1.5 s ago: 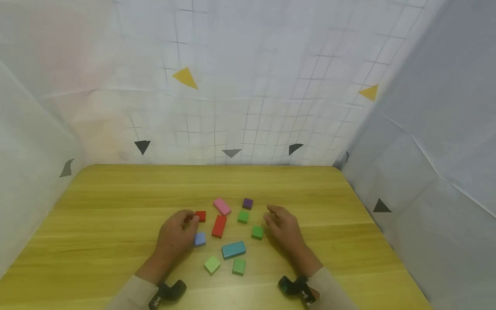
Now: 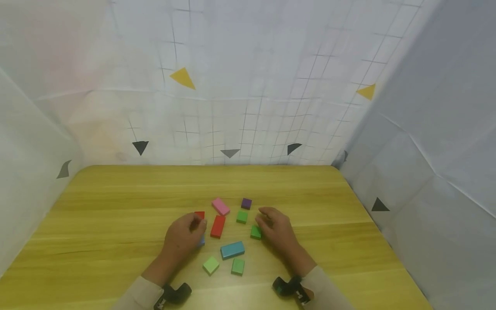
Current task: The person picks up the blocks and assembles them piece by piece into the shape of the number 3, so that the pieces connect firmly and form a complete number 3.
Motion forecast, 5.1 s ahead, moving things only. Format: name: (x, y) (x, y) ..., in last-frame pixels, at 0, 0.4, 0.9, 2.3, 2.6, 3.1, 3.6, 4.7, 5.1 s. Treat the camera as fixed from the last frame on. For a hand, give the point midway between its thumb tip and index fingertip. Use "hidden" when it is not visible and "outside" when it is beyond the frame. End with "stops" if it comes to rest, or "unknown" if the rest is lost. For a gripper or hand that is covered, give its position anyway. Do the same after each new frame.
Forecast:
left hand: (210, 223) (214, 225) (217, 225) (224, 230) (223, 229) stops
right hand: (263, 215) (260, 216) (258, 217) (249, 218) stops

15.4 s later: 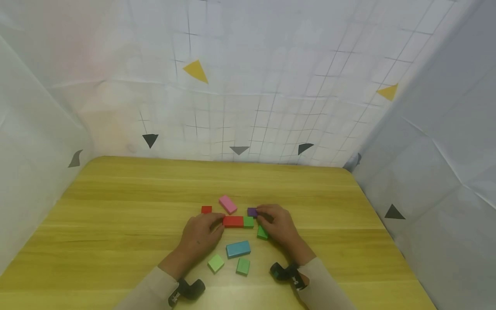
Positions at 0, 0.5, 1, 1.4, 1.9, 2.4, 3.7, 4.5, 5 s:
right hand: (262, 215) (262, 215) (263, 215) (265, 216) (267, 223) (268, 226) (267, 238) stops

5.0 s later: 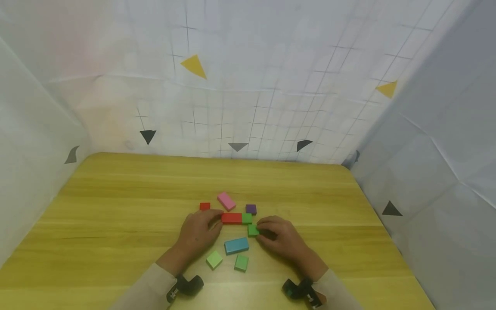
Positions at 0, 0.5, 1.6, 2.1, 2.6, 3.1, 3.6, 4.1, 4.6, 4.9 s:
green square block: (242, 263) (242, 263) (242, 263) (242, 263) (242, 263) (242, 263) (240, 260) (241, 262) (246, 262) (251, 259)
right hand: (262, 234) (262, 233) (261, 233) (261, 230) (257, 232) (252, 239) (246, 260) (247, 267) (253, 267) (257, 263)

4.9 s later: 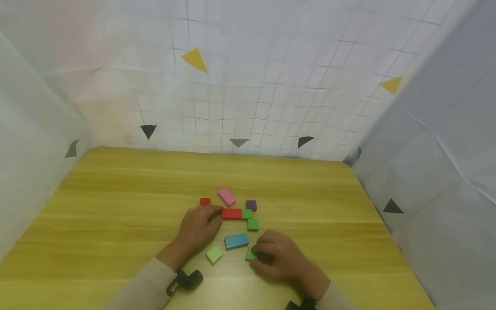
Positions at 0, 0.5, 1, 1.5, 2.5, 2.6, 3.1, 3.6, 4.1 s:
green square block: (251, 255) (255, 246) (255, 241) (254, 240) (252, 239) stops
right hand: (257, 259) (261, 251) (261, 245) (260, 245) stops

